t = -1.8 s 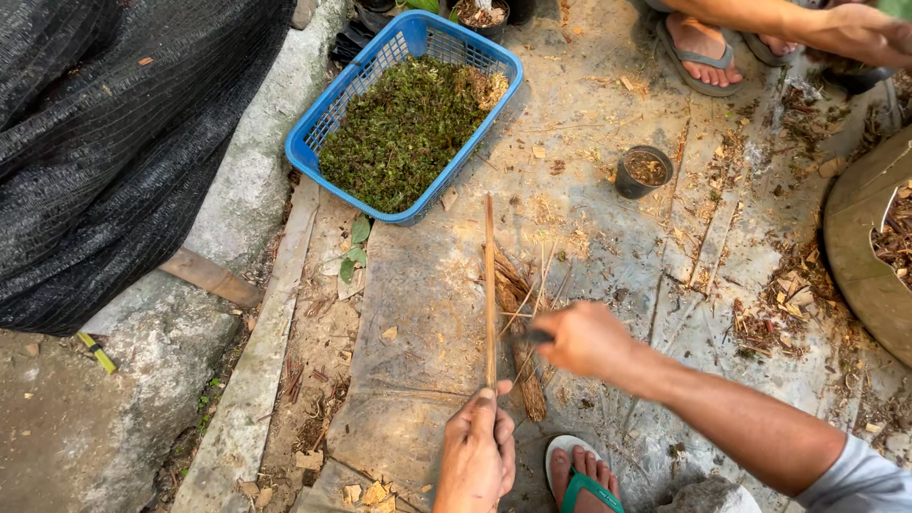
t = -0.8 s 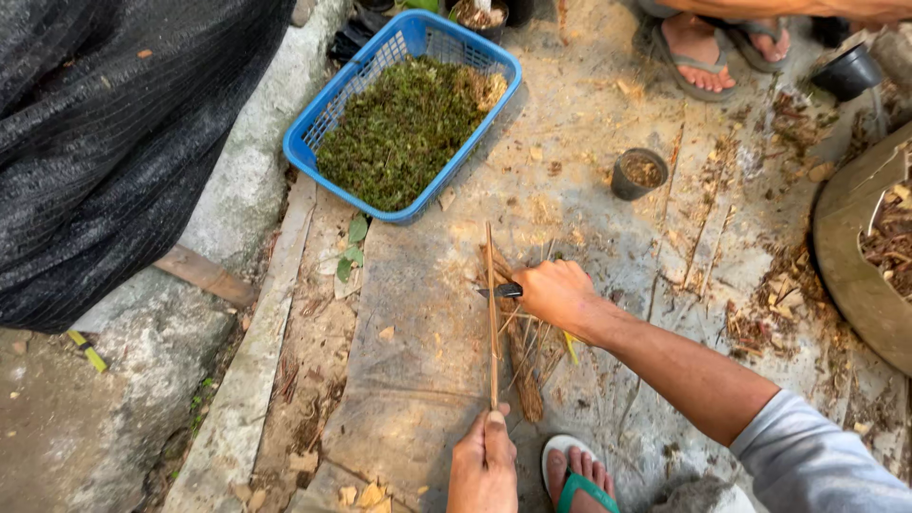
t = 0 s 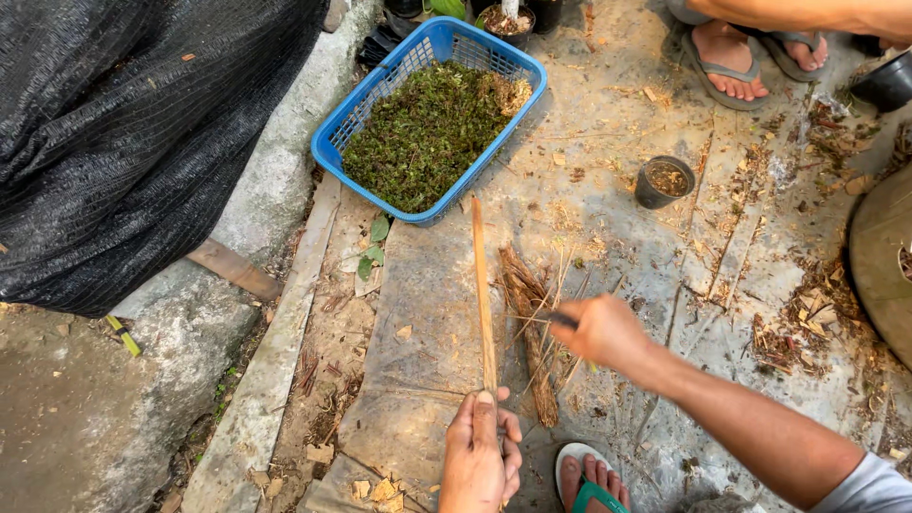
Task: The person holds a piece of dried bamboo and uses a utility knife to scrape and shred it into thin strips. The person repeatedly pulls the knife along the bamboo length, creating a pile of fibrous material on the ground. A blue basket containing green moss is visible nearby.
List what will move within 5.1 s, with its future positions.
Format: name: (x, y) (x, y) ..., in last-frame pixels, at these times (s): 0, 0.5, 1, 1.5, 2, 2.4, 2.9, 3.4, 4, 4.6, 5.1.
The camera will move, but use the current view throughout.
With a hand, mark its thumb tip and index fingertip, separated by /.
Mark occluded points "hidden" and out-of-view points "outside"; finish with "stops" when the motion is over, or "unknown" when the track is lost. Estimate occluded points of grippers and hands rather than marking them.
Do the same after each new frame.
dried bamboo stick: (483, 305) (487, 316) (518, 336) (534, 350) (509, 306) (493, 315) (528, 333) (525, 342) (501, 306) (524, 334) (523, 335)
black utility knife: (561, 319) (515, 381) (534, 303) (637, 225) (535, 383) (521, 365) (546, 262) (626, 215) (531, 381) (540, 287) (626, 205)
left hand: (486, 394)/(506, 393) (490, 400)/(513, 410) (515, 426)/(538, 439) (520, 450)/(540, 466) (502, 396)/(526, 410) (493, 398)/(515, 413) (518, 421)/(539, 440) (511, 441)/(529, 462) (495, 392)/(522, 412) (511, 421)/(537, 443) (510, 433)/(531, 455)
right hand: (552, 329)/(562, 324) (535, 385)/(531, 369) (546, 310)/(549, 313) (621, 239)/(632, 251) (547, 384)/(544, 377) (535, 360)/(535, 350) (558, 273)/(562, 270) (625, 225)/(633, 226) (536, 383)/(537, 375) (553, 287)/(557, 291) (618, 217)/(629, 220)

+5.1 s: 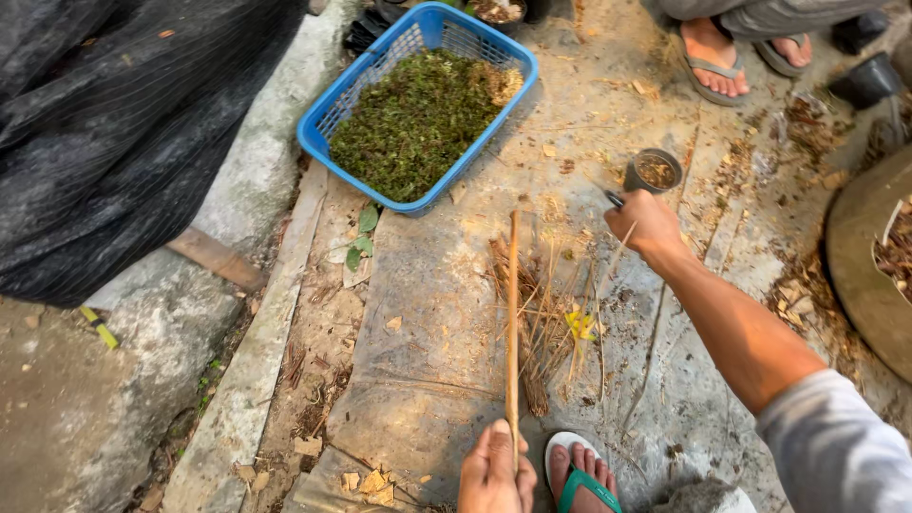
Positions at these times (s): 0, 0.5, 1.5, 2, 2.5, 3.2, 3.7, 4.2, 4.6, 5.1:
dried bamboo stick: (513, 328) (490, 280) (517, 338) (482, 269) (492, 294) (522, 339) (484, 294) (489, 293) (524, 327) (490, 309)
black utility knife: (616, 200) (517, 364) (601, 221) (526, 349) (513, 325) (550, 232) (586, 267) (514, 350) (546, 253) (605, 229)
left hand: (500, 425)/(521, 447) (493, 376)/(509, 393) (509, 434)/(523, 454) (486, 377)/(503, 387) (492, 387)/(513, 402) (513, 432)/(528, 452) (490, 393)/(498, 404) (501, 387)/(516, 397) (523, 428)/(535, 436) (491, 409)/(495, 416)
right hand: (607, 211)/(617, 215) (521, 362)/(521, 357) (595, 237)/(603, 240) (528, 345)/(526, 340) (523, 325)/(528, 321) (559, 238)/(561, 246) (579, 275)/(585, 276) (525, 348)/(523, 342) (552, 256)/(558, 259) (598, 245)/(598, 240)

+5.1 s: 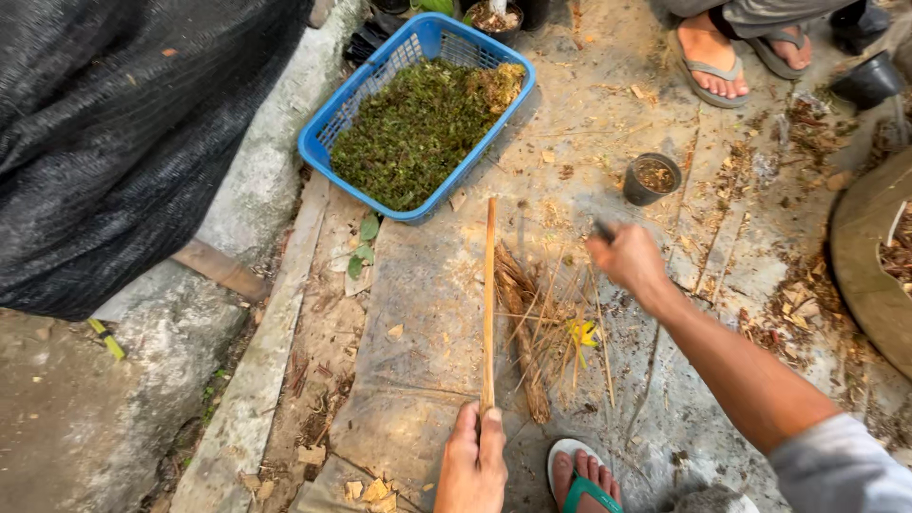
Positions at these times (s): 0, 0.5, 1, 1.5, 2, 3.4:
dried bamboo stick: (489, 313) (492, 286) (488, 303) (523, 332) (522, 318) (533, 339)
black utility knife: (604, 231) (513, 358) (510, 311) (554, 229) (552, 302) (560, 283)
left hand: (491, 413)/(495, 421) (504, 390)/(513, 391) (500, 400)/(516, 406) (517, 441)/(528, 444) (515, 435)/(511, 423) (525, 458)/(516, 442)
right hand: (597, 247)/(597, 243) (519, 361)/(520, 350) (519, 308)/(527, 305) (562, 235)/(563, 239) (563, 298)/(565, 300) (561, 283)/(567, 284)

